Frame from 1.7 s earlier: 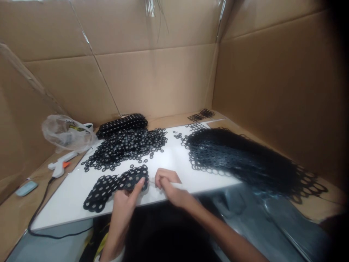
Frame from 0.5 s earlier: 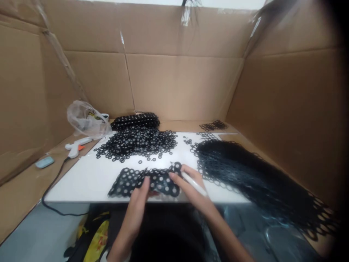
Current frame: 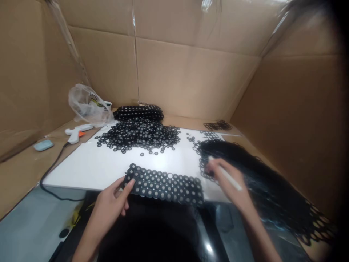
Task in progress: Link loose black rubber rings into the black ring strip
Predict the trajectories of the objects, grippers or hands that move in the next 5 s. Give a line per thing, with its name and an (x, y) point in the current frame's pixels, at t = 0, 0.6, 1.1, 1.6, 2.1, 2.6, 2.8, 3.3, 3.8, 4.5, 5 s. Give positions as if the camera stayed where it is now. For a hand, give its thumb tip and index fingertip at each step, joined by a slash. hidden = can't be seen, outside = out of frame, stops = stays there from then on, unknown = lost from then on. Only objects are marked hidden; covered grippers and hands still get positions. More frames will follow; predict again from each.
black rubber ring strip: (165, 186) (166, 186) (165, 186) (165, 183) (162, 182) (162, 178) (161, 177) (157, 175) (155, 175) (153, 174) (152, 174)
white pen-shaped tool: (226, 175) (150, 180) (151, 183) (149, 190) (162, 177) (161, 177) (159, 180) (166, 178) (160, 182) (169, 177) (166, 180)
left hand: (135, 184)/(130, 180) (129, 179)/(128, 181) (128, 180)/(126, 180) (129, 179)/(126, 179) (127, 177)/(124, 184) (140, 179)/(132, 185) (140, 177)/(133, 188) (136, 175)/(127, 185) (133, 176)/(127, 186) (131, 171)/(122, 183) (130, 170)/(119, 184)
right hand: (210, 163)/(208, 169) (144, 178)/(142, 176) (144, 180)/(142, 180) (142, 183)/(139, 184) (155, 171)/(151, 175) (154, 174)/(150, 177) (154, 177)/(149, 179) (159, 174)/(156, 178) (152, 179)/(147, 182) (162, 175)/(159, 178) (159, 178)/(154, 181)

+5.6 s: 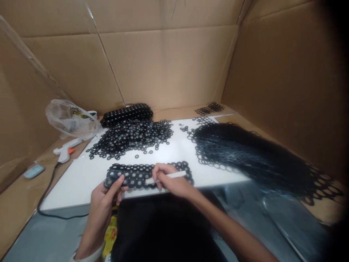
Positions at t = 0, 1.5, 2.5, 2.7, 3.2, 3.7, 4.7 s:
black rubber ring strip: (149, 175) (147, 175) (148, 173) (147, 173) (142, 174) stops
left hand: (123, 177)/(118, 192) (142, 179)/(129, 199) (138, 179)/(126, 202) (136, 179)/(124, 203) (131, 181)/(119, 205) (130, 183)/(120, 206) (142, 184)/(133, 201)
right hand: (158, 176)/(156, 181) (157, 176)/(152, 181) (160, 174)/(159, 181) (160, 174)/(159, 181) (157, 180)/(156, 186) (157, 179)/(157, 186) (153, 181)/(150, 190)

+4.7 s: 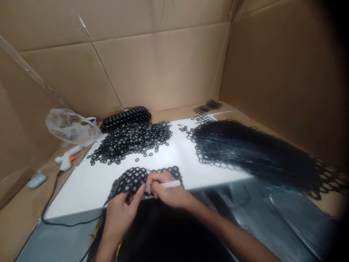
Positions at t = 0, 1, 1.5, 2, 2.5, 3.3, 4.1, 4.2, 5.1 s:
black rubber ring strip: (142, 180) (141, 180) (137, 183) (137, 186) (137, 190) (136, 191) stops
white pen-shaped tool: (165, 185) (165, 186) (168, 181) (170, 186) (168, 190) (170, 186) (170, 187) (174, 184) (176, 186)
right hand: (154, 184)/(150, 193) (157, 185)/(154, 194) (161, 180)/(157, 187) (162, 186)/(162, 196) (160, 192)/(158, 203) (165, 187)/(165, 196) (163, 188)/(162, 197) (167, 184)/(167, 193) (169, 186)/(170, 196)

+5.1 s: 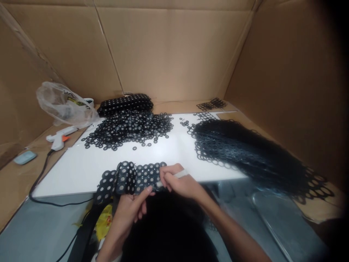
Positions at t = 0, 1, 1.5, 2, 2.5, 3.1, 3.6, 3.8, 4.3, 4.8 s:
black rubber ring strip: (130, 179) (131, 179) (131, 179) (130, 179) (131, 179) (131, 179) (131, 179) (132, 179) (135, 181) (164, 174)
white pen-shaped tool: (173, 178) (180, 176) (177, 181) (182, 176) (186, 174) (185, 176) (183, 178) (183, 186) (195, 175) (233, 168)
left hand: (152, 186)/(152, 196) (155, 185)/(157, 195) (156, 185)/(157, 196) (156, 185)/(156, 197) (163, 185)/(157, 211) (164, 185)/(155, 211) (164, 186)/(152, 210) (164, 186)/(152, 209) (169, 186)/(162, 210) (139, 183)/(142, 184)
right hand: (166, 177)/(166, 187) (172, 174)/(173, 185) (168, 178)/(169, 189) (176, 175)/(175, 185) (179, 174)/(179, 184) (177, 177)/(179, 187) (174, 178)/(176, 188) (174, 180)/(173, 190) (177, 171)/(186, 178) (202, 162)/(220, 167)

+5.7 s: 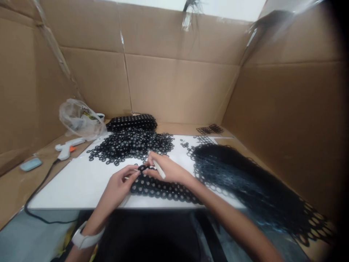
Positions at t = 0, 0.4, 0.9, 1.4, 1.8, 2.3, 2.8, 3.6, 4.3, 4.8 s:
black rubber ring strip: (162, 188) (172, 172) (171, 174) (170, 173) (170, 175) (169, 172) (169, 172) (170, 172) (167, 172) (169, 169)
white pen-shaped tool: (158, 167) (172, 144) (168, 150) (170, 149) (168, 152) (170, 150) (168, 149) (172, 148) (170, 152) (175, 149)
left hand: (140, 171)/(139, 168) (156, 140)/(158, 138) (152, 138)/(155, 142) (156, 142)/(157, 139) (156, 142)/(158, 144) (142, 134)/(143, 135) (153, 139)/(153, 141) (157, 145)/(158, 143) (137, 134)/(137, 134) (158, 145)/(159, 146)
right hand: (146, 172)/(153, 166) (161, 145)/(167, 144) (161, 147)/(165, 148) (160, 146)/(166, 147) (158, 147)/(164, 150) (161, 148)/(166, 149) (158, 148)/(164, 148) (160, 149)/(168, 146) (159, 153)/(165, 149) (160, 147)/(169, 146)

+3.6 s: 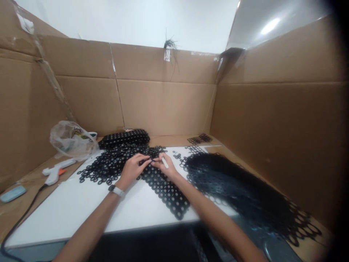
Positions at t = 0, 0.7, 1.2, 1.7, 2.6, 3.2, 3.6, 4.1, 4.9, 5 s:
black rubber ring strip: (164, 186) (161, 186) (162, 182) (158, 181) (154, 177) (153, 171) (149, 170) (154, 171) (150, 166) (150, 167)
left hand: (149, 159)/(150, 157) (129, 150)/(129, 150) (150, 159)/(151, 160) (133, 152)/(134, 152) (134, 150)/(135, 152) (149, 156)/(150, 158) (134, 150)/(137, 154) (150, 158)/(151, 155) (135, 152)/(136, 150) (143, 155)/(144, 151)

